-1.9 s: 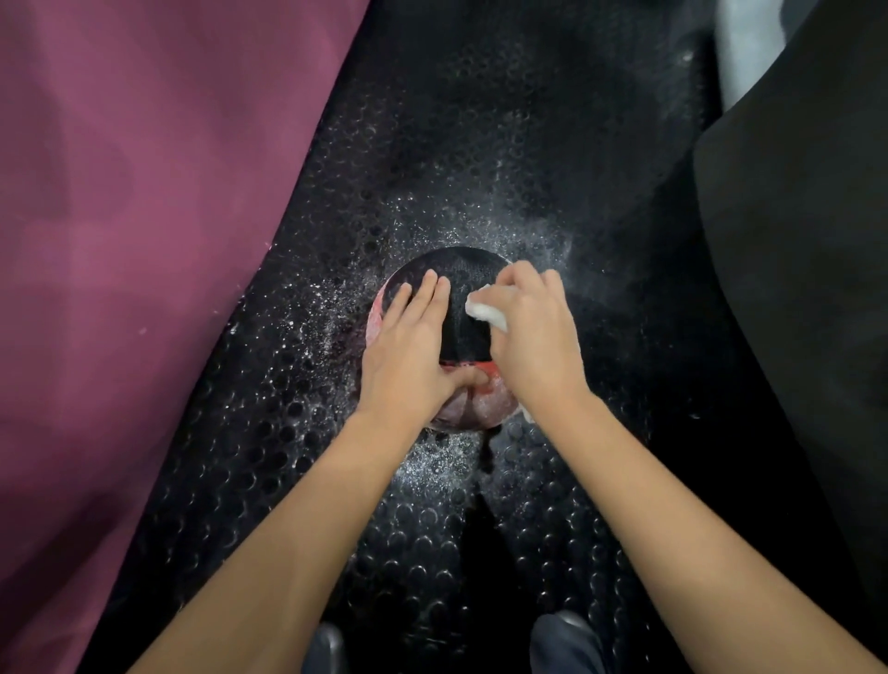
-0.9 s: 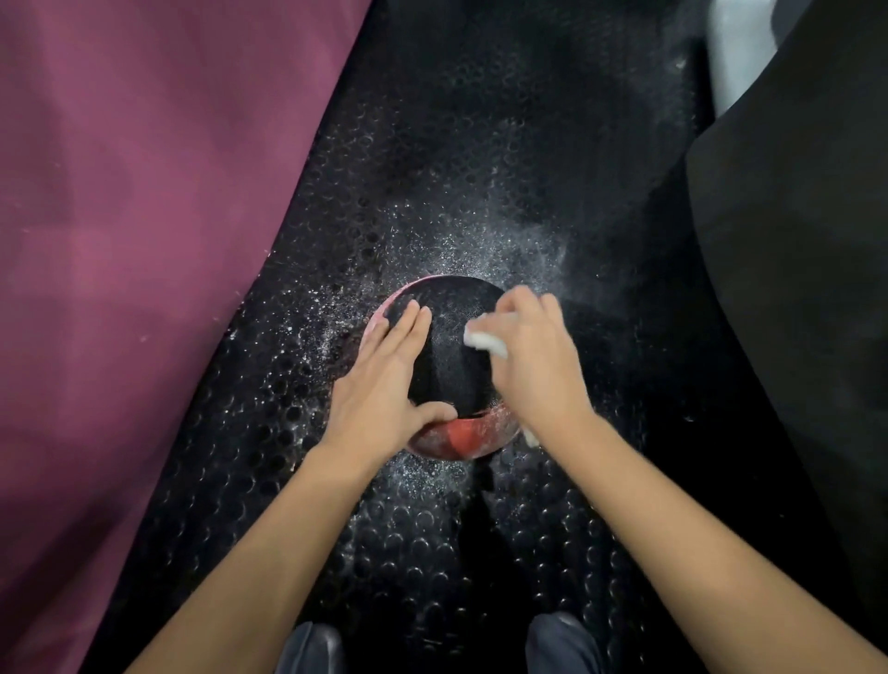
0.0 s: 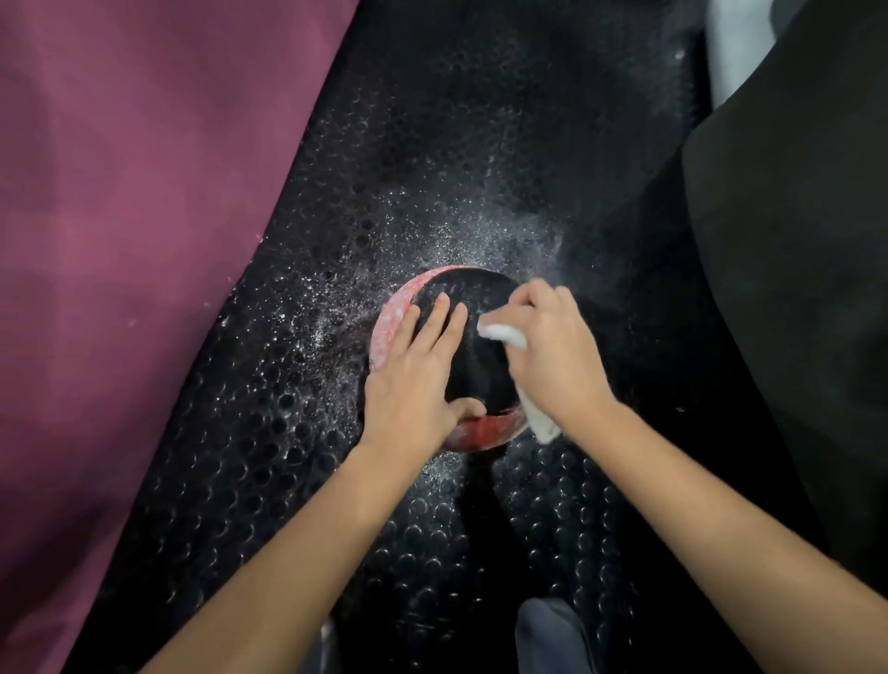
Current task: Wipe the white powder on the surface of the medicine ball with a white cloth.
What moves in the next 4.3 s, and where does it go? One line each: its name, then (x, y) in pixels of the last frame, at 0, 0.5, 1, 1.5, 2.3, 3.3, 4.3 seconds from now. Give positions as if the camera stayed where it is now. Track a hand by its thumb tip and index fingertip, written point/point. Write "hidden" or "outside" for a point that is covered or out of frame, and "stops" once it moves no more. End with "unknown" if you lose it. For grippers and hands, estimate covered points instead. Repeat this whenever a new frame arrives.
red and black medicine ball: (462, 359) (471, 353) (468, 350) (467, 355) (470, 356) (476, 345) (480, 349)
white cloth: (511, 339) (520, 307) (526, 337) (497, 327) (515, 329) (489, 296) (501, 304)
left hand: (487, 397)/(461, 286) (495, 386)/(475, 280) (492, 361)/(410, 279) (485, 379)/(418, 283) (491, 379)/(425, 282) (494, 378)/(429, 278) (504, 389)/(438, 280)
right hand: (513, 329)/(481, 323) (524, 293)/(493, 288) (520, 295)/(499, 287) (503, 313)/(479, 310) (514, 284)/(488, 277) (483, 282)/(466, 289) (473, 268)/(462, 270)

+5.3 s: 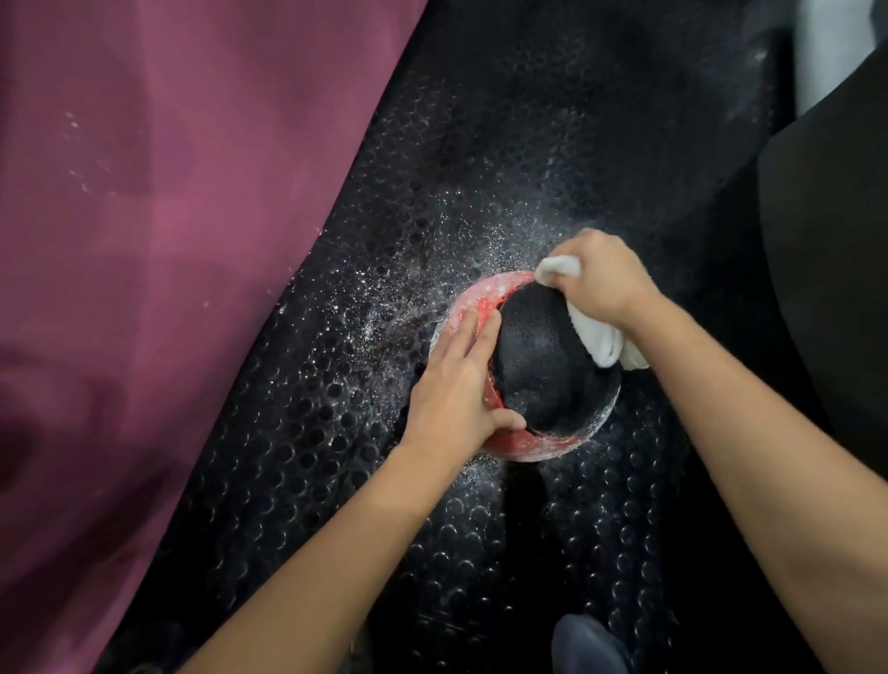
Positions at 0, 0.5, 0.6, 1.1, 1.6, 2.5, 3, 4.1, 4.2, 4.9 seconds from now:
red and black medicine ball: (526, 366) (525, 363) (525, 363) (530, 357) (528, 341) (528, 339) (520, 342) (504, 334) (505, 333) (494, 352)
white cloth: (590, 322) (543, 313) (584, 330) (597, 317) (548, 309) (566, 337) (579, 333) (524, 317) (504, 336) (543, 340)
left hand: (529, 419)/(494, 296) (532, 413)/(488, 295) (530, 411)/(490, 294) (539, 418)/(516, 290) (544, 385)/(505, 264) (538, 384)/(494, 266) (518, 396)/(493, 266) (508, 386)/(462, 261) (500, 379)/(458, 260) (494, 401)/(447, 285)
right hand: (562, 278)/(551, 288) (525, 283)/(508, 288) (551, 276)/(539, 284) (574, 265)/(570, 265) (550, 307)/(537, 299) (586, 332)/(562, 325) (563, 283)/(543, 281) (541, 314)/(522, 309) (528, 335)/(510, 335) (527, 319)/(513, 318)

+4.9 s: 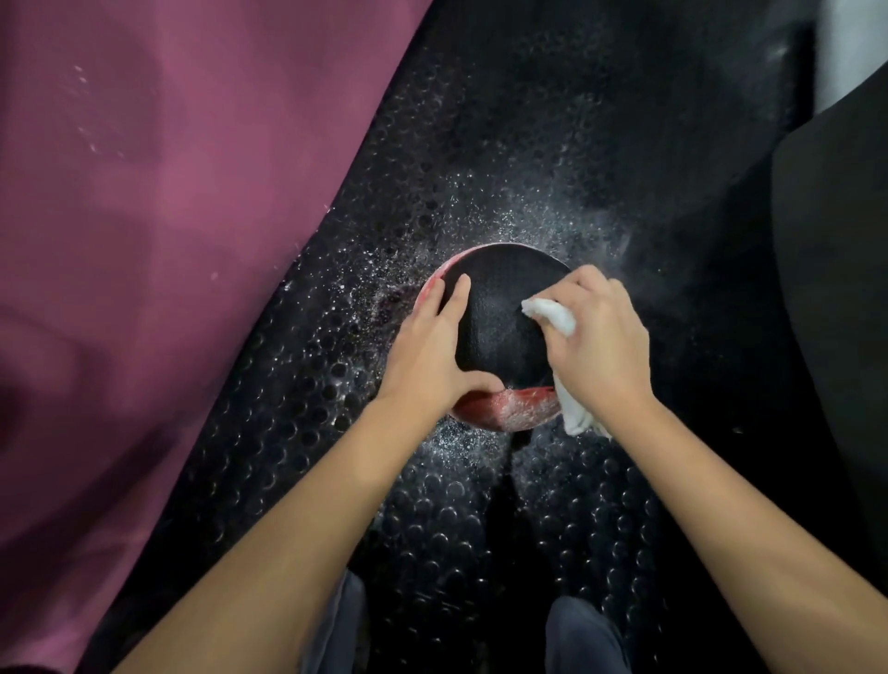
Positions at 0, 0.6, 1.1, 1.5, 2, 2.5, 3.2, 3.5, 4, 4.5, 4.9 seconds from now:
red and black medicine ball: (506, 336) (503, 341) (511, 343) (517, 343) (526, 347) (531, 351) (523, 343) (515, 343) (506, 343) stops
white cloth: (558, 327) (565, 350) (589, 324) (551, 306) (581, 308) (586, 327) (586, 342) (574, 350) (591, 325) (563, 307) (550, 292)
left hand: (504, 386)/(462, 267) (502, 394)/(460, 274) (514, 397)/(474, 278) (524, 396)/(483, 276) (532, 396)/(507, 280) (536, 405)/(519, 285) (528, 394)/(513, 266) (514, 395)/(492, 270) (502, 397)/(479, 272) stops
right hand: (542, 305)/(528, 302) (541, 279)/(535, 284) (571, 257)/(559, 266) (528, 264)/(516, 265) (545, 251)/(544, 261) (537, 266)/(536, 272) (554, 269)/(540, 283) (546, 277)/(535, 291) (563, 259)/(557, 269) (526, 252)/(523, 264) (506, 233)/(497, 234)

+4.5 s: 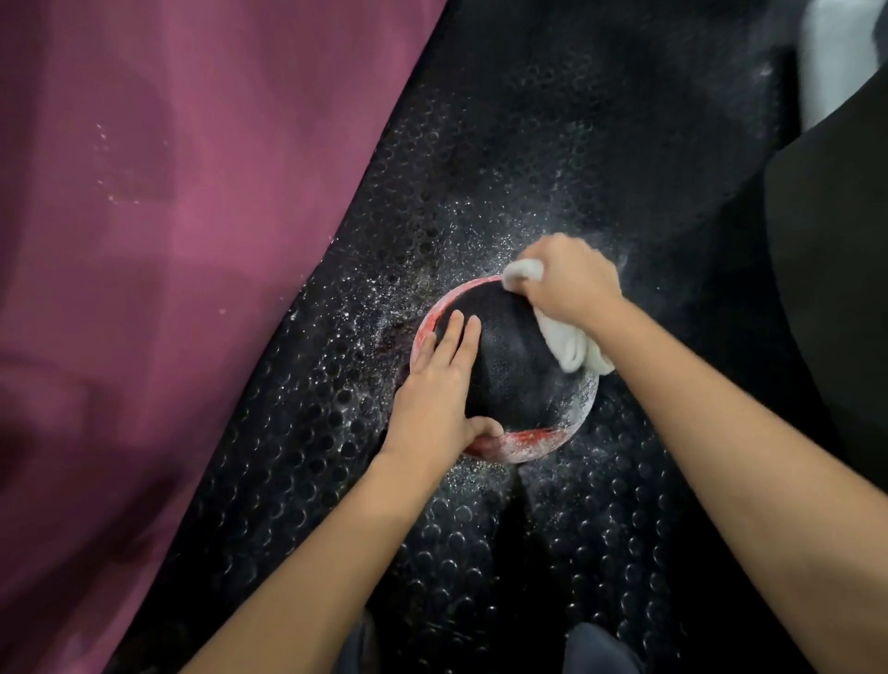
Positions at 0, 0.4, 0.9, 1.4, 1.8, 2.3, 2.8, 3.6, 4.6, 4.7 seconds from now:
red and black medicine ball: (504, 368) (506, 369) (503, 365) (509, 348) (511, 345) (513, 340) (510, 340) (509, 336) (482, 340) (481, 339)
white cloth: (561, 331) (548, 316) (570, 332) (520, 335) (521, 328) (542, 310) (531, 350) (553, 351) (516, 313) (495, 348)
left hand: (502, 422)/(471, 303) (506, 421)/(472, 303) (506, 415)/(467, 296) (514, 388)/(481, 268) (518, 383)/(479, 268) (515, 386)/(486, 262) (506, 391)/(491, 268) (502, 392)/(476, 265) (491, 395)/(465, 269) (488, 393)/(463, 271)
right hand: (522, 279)/(519, 291) (502, 262)/(494, 262) (544, 277)/(526, 284) (518, 320)/(503, 318) (532, 330)/(519, 327) (544, 312)/(525, 306) (545, 338)/(524, 342) (571, 346)/(544, 334) (518, 312)/(504, 310) (501, 345)/(488, 345)

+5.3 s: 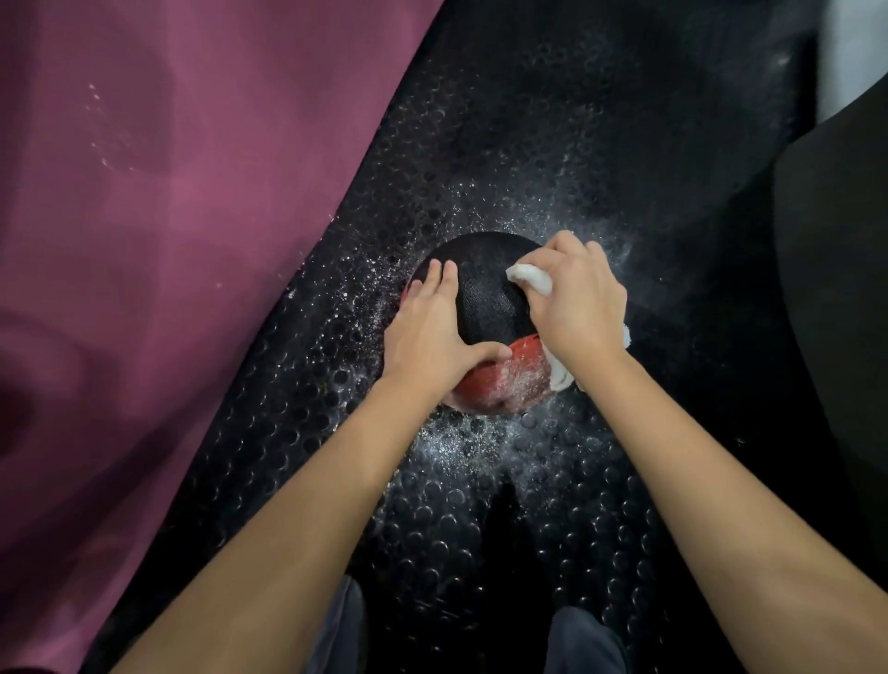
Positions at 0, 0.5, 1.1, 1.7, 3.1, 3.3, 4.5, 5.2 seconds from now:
red and black medicine ball: (490, 324) (492, 324) (495, 326) (507, 336) (505, 346) (503, 349) (510, 356) (509, 356)
white cloth: (536, 285) (534, 278) (540, 292) (563, 318) (546, 309) (564, 330) (574, 323) (585, 336)
left hand: (510, 348)/(444, 248) (511, 353)/(448, 250) (511, 354)/(450, 246) (526, 378)/(458, 264) (519, 404)/(462, 284) (509, 414)/(454, 292) (528, 403)/(493, 289) (530, 401)/(500, 289)
right hand: (524, 263)/(514, 268) (528, 261)/(513, 263) (534, 272)/(521, 273) (550, 259)/(535, 262) (511, 260)/(500, 265) (517, 266)/(507, 271) (531, 263)/(524, 271) (532, 277)/(529, 280)

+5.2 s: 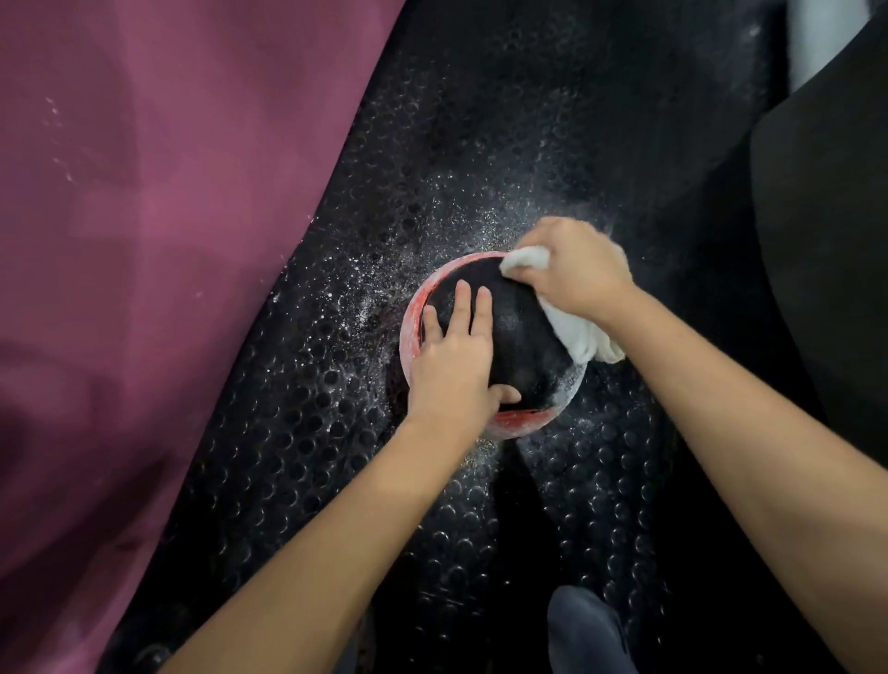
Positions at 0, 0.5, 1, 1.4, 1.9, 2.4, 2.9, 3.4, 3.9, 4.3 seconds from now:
red and black medicine ball: (493, 345) (486, 334) (482, 337) (482, 339) (481, 337) (482, 314) (482, 312) (469, 312) stops
white cloth: (566, 320) (553, 297) (559, 347) (559, 333) (538, 327) (543, 294) (502, 291) (486, 330) (535, 317) (526, 312)
left hand: (516, 388)/(478, 279) (496, 387)/(477, 267) (490, 398)/(470, 281) (492, 397)/(470, 281) (494, 395)/(470, 277) (495, 365)/(464, 243) (492, 357)/(461, 238) (477, 360)/(430, 243) (487, 355)/(448, 238) (486, 353)/(447, 238)
right hand: (510, 265)/(508, 268) (516, 242)/(507, 245) (520, 268)/(510, 274) (525, 258)/(514, 268) (501, 264)/(492, 271) (509, 223)/(493, 229) (510, 286)/(493, 284) (496, 314)/(483, 324) (509, 248)/(501, 249) (511, 263)/(503, 260)

